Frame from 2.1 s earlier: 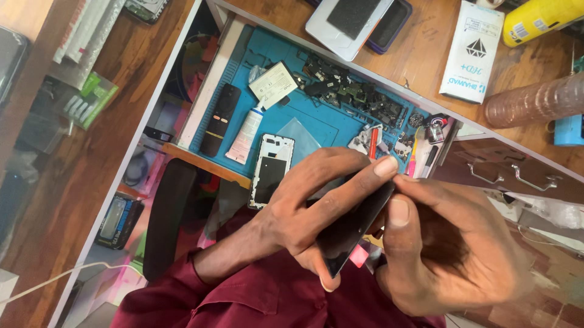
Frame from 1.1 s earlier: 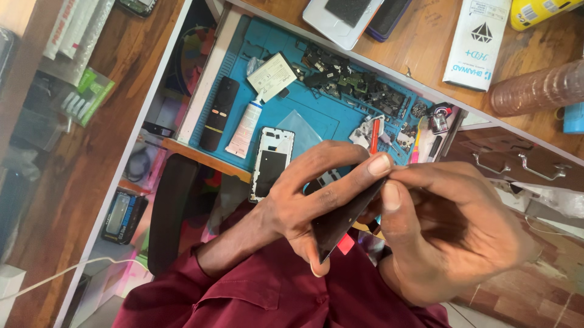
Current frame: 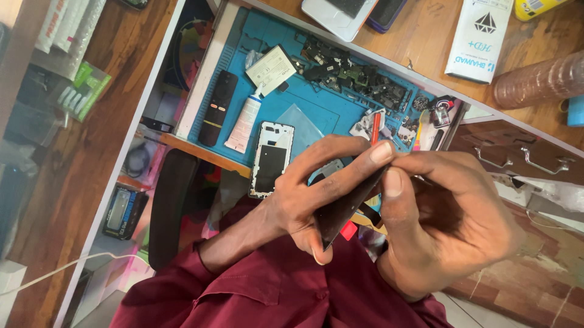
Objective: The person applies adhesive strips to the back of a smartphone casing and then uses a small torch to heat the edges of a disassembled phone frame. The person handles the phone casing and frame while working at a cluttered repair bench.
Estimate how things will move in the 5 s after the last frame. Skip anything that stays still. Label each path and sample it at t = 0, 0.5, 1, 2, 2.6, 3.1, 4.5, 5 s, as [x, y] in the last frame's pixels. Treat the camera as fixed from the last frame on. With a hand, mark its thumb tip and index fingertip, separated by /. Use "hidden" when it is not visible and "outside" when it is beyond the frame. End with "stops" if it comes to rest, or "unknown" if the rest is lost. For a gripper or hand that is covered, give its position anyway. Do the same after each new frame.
phone screen panel with copper-colored back: [347, 204] [345, 200] [344, 197] [350, 205] [346, 198] [342, 199] [337, 190] [335, 190]
left hand: [326, 273]/[374, 156] [319, 263]/[372, 150] [325, 264]/[369, 144] [339, 272]/[387, 167] [330, 267]/[378, 159] [322, 262]/[370, 153] [316, 241]/[367, 146] [315, 240]/[366, 143]
right hand: [397, 172]/[412, 161] [394, 161]/[402, 152] [388, 161]/[403, 153] [380, 182]/[407, 167] [383, 171]/[394, 165] [382, 166]/[397, 161] [379, 154]/[390, 150] [381, 153]/[388, 154]

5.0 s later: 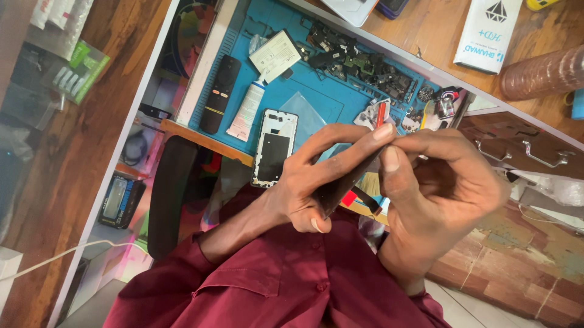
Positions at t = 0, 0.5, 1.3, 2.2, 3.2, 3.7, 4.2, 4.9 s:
phone screen panel with copper-colored back: [343, 182] [348, 181] [345, 178] [349, 182] [348, 185] [326, 151] [284, 108] [276, 98]
white adhesive backing strip: hidden hidden hidden hidden hidden [368, 147] [363, 160] [529, 175]
white adhesive backing strip: hidden hidden hidden hidden hidden hidden [305, 93] [297, 81]
white adhesive backing strip: hidden hidden hidden hidden hidden hidden [297, 98] [289, 87]
left hand: [322, 233]/[376, 135] [327, 232]/[381, 131] [326, 220]/[379, 126] [339, 245]/[378, 138] [338, 248]/[377, 141] [282, 194]/[340, 104] [214, 93]/[285, 38] [198, 76]/[276, 24]
right hand: [392, 144]/[399, 146] [396, 144]/[401, 143] [393, 139]/[399, 135] [389, 155]/[403, 149] [388, 152]/[388, 147] [387, 165]/[390, 162] [400, 210]/[402, 204] [579, 206]/[557, 198]

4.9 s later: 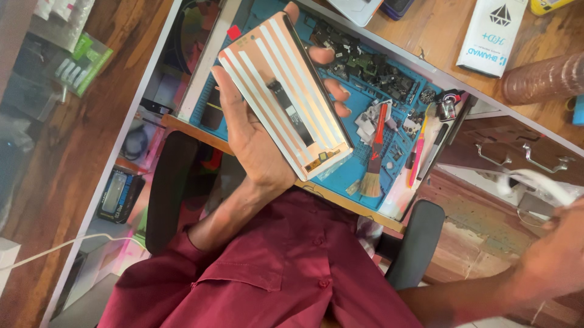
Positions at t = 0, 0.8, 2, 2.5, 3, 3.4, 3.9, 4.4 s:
phone screen panel with copper-colored back: [285, 97] [343, 140] [360, 175] [357, 176] [352, 182] [351, 186] [345, 188] [347, 189]
white adhesive backing strip: [307, 80] [368, 132] hidden hidden hidden hidden hidden hidden
white adhesive backing strip: [297, 86] [357, 134] hidden hidden hidden hidden hidden hidden
left hand: [209, 73]/[287, 23] [283, 128]/[384, 81] [331, 223]/[396, 123] [342, 228]/[399, 127] [329, 252]/[395, 160] [330, 255]/[394, 165] [325, 244]/[384, 150] [327, 242]/[388, 150]
right hand: outside/[562, 205] [521, 125]/[532, 116] [411, 143]/[430, 133] [399, 158]/[419, 149] [395, 172]/[412, 162] [396, 174]/[401, 169] [387, 171]/[398, 163] [393, 170]/[400, 160]

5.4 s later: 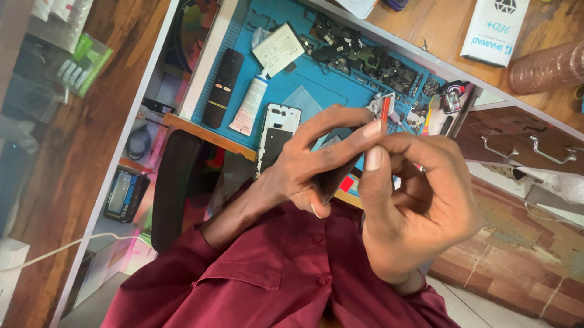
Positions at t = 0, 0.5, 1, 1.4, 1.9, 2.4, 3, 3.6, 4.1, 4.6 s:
phone screen panel with copper-colored back: [339, 172] [337, 173] [338, 173] [343, 172] [340, 179] [295, 126] [275, 90] [318, 127] [350, 144] [355, 154]
white adhesive backing strip: hidden hidden hidden hidden hidden [353, 141] [510, 188] hidden hidden hidden
white adhesive backing strip: hidden hidden hidden hidden hidden [308, 117] [287, 78] [334, 121] hidden hidden
left hand: [323, 225]/[376, 129] [322, 222]/[372, 132] [327, 225]/[374, 132] [332, 229]/[382, 145] [325, 230]/[376, 140] [239, 163]/[290, 59] [193, 88]/[245, 20] [253, 121]/[336, 42] [300, 182]/[377, 96] [324, 195]/[389, 114]
right hand: [379, 150]/[392, 142] [375, 142]/[387, 134] [371, 147]/[390, 143] [374, 154]/[391, 143] [372, 153]/[384, 146] [372, 171]/[381, 169] [534, 211]/[530, 190] [532, 140]/[543, 138] [382, 128]/[479, 138] [387, 126]/[456, 130]

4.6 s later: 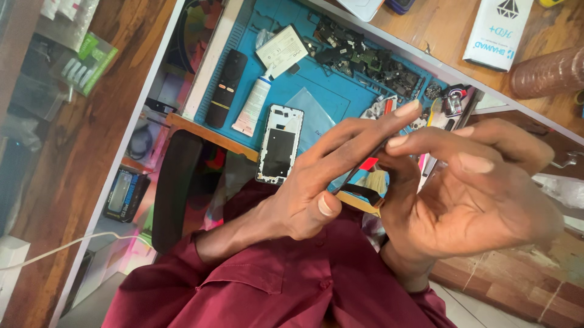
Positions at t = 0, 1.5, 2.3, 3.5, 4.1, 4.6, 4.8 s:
phone screen panel with copper-colored back: [360, 162] [360, 165] [360, 168] [365, 172] [360, 169] [324, 138] [306, 123]
white adhesive backing strip: hidden hidden hidden hidden hidden [362, 154] [356, 175]
left hand: [329, 204]/[394, 123] [336, 204]/[398, 123] [335, 207]/[401, 124] [354, 209]/[391, 115] [341, 199]/[396, 107] [268, 109]/[345, 66] [245, 79]/[321, 46]
right hand: [392, 134]/[461, 141] [404, 141]/[493, 122] [411, 144]/[483, 132] [358, 168]/[411, 134] [354, 153]/[410, 132] [379, 166]/[403, 156] [397, 202]/[408, 190]

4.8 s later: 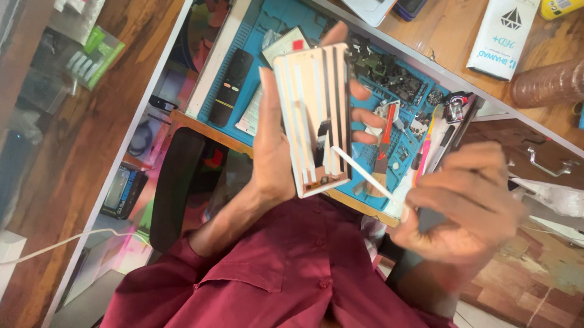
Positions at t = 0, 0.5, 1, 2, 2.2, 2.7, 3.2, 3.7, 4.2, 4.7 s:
phone screen panel with copper-colored back: [315, 118] [312, 107] [342, 132] [382, 143] [385, 148] [384, 154] [387, 162] [392, 165] stops
white adhesive backing strip: [362, 172] [487, 229] hidden hidden hidden hidden hidden hidden hidden hidden
left hand: [256, 72]/[332, 42] [251, 56]/[328, 25] [293, 78]/[382, 63] [357, 150]/[417, 100] [365, 159]/[418, 104] [367, 170]/[418, 110] [367, 185]/[421, 119] [372, 188]/[423, 129] [365, 182]/[421, 126] [366, 190]/[420, 129]
right hand: [402, 200]/[414, 189] [545, 223]/[548, 213] unknown

